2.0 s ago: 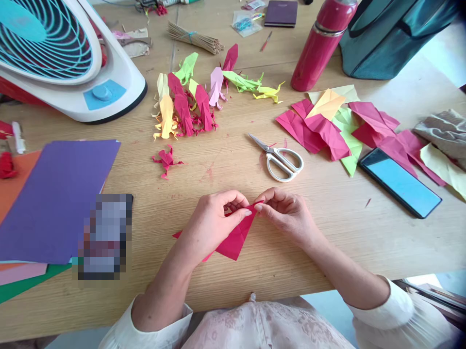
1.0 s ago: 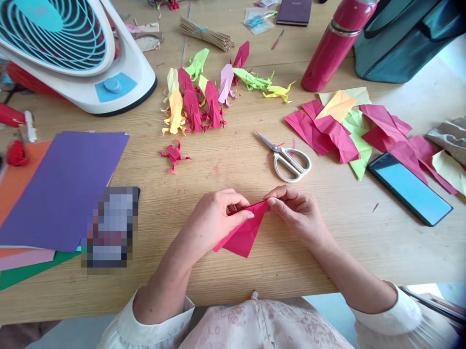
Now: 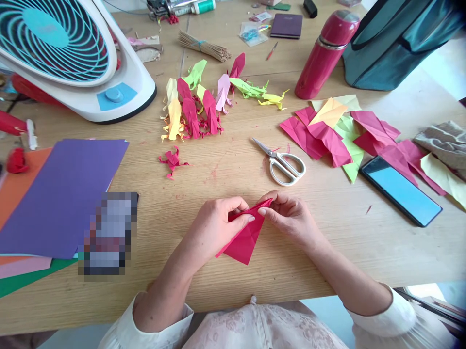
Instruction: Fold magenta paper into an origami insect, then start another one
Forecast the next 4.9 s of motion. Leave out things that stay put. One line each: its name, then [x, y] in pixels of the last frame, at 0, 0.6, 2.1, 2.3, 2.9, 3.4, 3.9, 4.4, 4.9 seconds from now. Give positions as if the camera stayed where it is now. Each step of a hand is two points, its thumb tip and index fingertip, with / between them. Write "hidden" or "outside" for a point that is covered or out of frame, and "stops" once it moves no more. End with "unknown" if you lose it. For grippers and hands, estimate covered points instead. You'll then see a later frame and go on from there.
folded magenta origami paper: [242, 236] [245, 235] [244, 234] [245, 234] [245, 234] [245, 234] [246, 226] stops
right hand: [259, 209]/[261, 209] [261, 206]/[263, 214] [258, 211]/[261, 215] [259, 209]/[263, 216] [266, 199]/[267, 216] [259, 211]/[262, 212] [264, 205]/[268, 212] stops

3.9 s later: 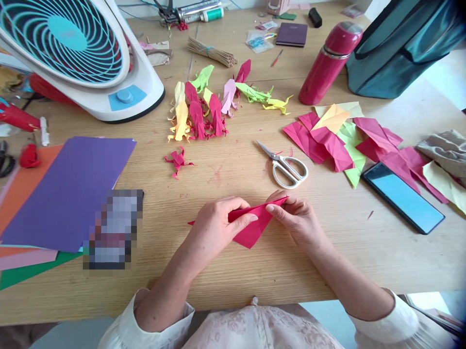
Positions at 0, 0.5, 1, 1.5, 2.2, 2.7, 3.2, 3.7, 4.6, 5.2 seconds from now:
folded magenta origami paper: [249, 226] [250, 224] [251, 223] [251, 223] [249, 225] [249, 224] [249, 222] [249, 228] [251, 248] [239, 235]
left hand: [255, 214]/[252, 218] [250, 214]/[245, 218] [246, 212]/[244, 219] [246, 211]/[244, 218] [244, 211]/[240, 219] [247, 211]/[252, 209] [245, 211]/[246, 216] [247, 214]/[248, 221] [254, 230]/[255, 234] [250, 267]/[265, 251]
right hand: [267, 206]/[271, 213] [269, 203]/[271, 209] [269, 203]/[268, 212] [281, 192]/[277, 207] [280, 194]/[277, 209] [280, 196]/[276, 209] [267, 203]/[270, 212] [268, 205]/[272, 216] [283, 270]/[266, 255] [282, 268]/[265, 254]

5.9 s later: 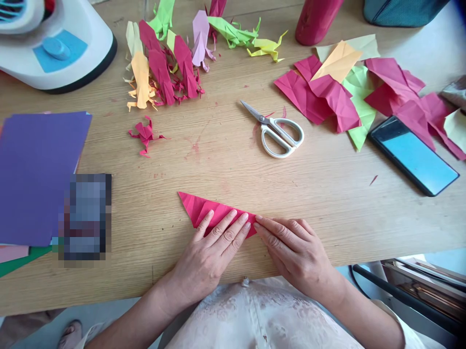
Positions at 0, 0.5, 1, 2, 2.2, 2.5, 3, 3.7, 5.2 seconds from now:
left hand: [229, 249]/[251, 227] [227, 248]/[250, 226] [236, 248]/[250, 226] [240, 249]/[251, 226] [240, 249]/[251, 227] [239, 249]/[251, 226] [242, 252]/[252, 226] [259, 263]/[259, 224] [263, 267]/[259, 226]
right hand: [270, 243]/[253, 230] [277, 244]/[261, 230] [279, 244]/[266, 229] [284, 244]/[272, 228] [291, 243]/[275, 228] [300, 242]/[281, 231] [282, 239]/[265, 230] [287, 240]/[268, 231] [290, 242]/[275, 232]

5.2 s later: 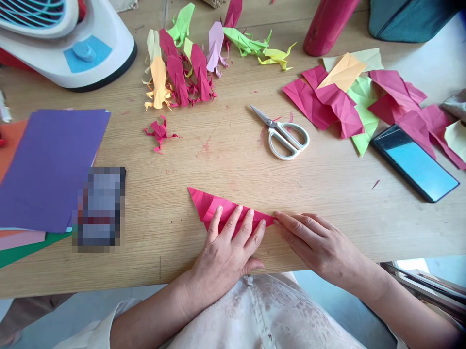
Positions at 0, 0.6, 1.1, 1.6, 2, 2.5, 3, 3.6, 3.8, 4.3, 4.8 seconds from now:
folded magenta origami paper: [228, 212] [229, 213] [225, 209] [221, 209] [219, 209] [219, 209] [219, 208] [219, 208] [220, 205] [235, 217] [232, 217]
left hand: [266, 263]/[263, 224] [265, 260]/[263, 224] [257, 256]/[256, 223] [250, 264]/[252, 225] [248, 264]/[249, 223] [247, 261]/[249, 222] [247, 259]/[249, 221] [248, 254]/[248, 222] [241, 232]/[246, 217] [245, 215]/[242, 215] [248, 214]/[243, 213]
right hand: [293, 239]/[278, 229] [295, 237]/[281, 229] [286, 238]/[273, 234] [267, 240]/[250, 223] [267, 236]/[250, 219] [266, 237]/[250, 219] [264, 237]/[248, 218] [263, 230]/[245, 212] [264, 227]/[243, 211] [267, 224]/[242, 215] [267, 225]/[243, 215]

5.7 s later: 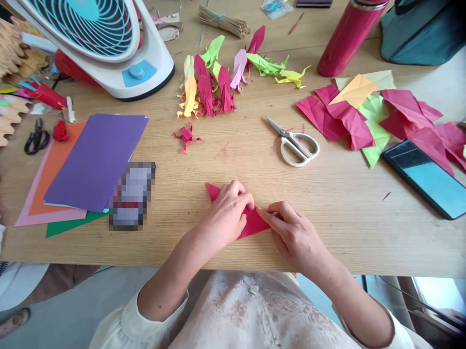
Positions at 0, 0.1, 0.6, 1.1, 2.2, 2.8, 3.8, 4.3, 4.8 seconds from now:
folded magenta origami paper: [246, 216] [246, 217] [233, 204] [232, 204] [244, 212] [243, 213] [235, 214] stops
left hand: [242, 211]/[253, 213] [246, 214]/[252, 217] [240, 230]/[252, 216] [236, 234]/[250, 218] [248, 213]/[252, 206] [239, 213]/[248, 209] [223, 212]/[230, 214] [226, 227]/[237, 213] [229, 234]/[238, 216]
right hand: [275, 224]/[254, 211] [274, 224]/[255, 212] [266, 225]/[253, 212] [263, 226]/[249, 207] [264, 220]/[247, 208] [265, 221]/[247, 208] [261, 223]/[244, 207] [256, 224]/[242, 206] [257, 223]/[240, 202]

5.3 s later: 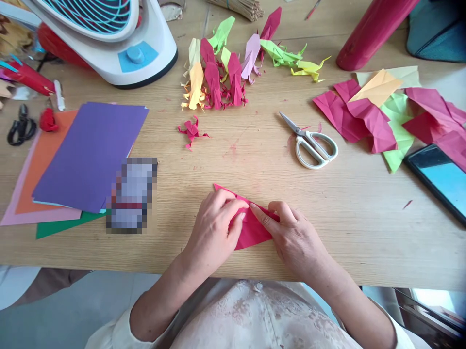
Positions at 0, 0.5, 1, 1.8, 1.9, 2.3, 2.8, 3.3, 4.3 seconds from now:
left hand: [241, 213]/[248, 209] [243, 218]/[241, 179] [231, 216]/[229, 179] [252, 251]/[258, 214] [255, 256]/[254, 215] [255, 257]/[252, 214] [246, 251]/[244, 214] unknown
right hand: [277, 227]/[253, 207] [274, 226]/[253, 208] [277, 227]/[254, 207] [274, 229]/[253, 207] [274, 230]/[253, 206] [274, 231]/[253, 206] [276, 232]/[259, 216] [270, 242]/[251, 226] [270, 228]/[255, 223]

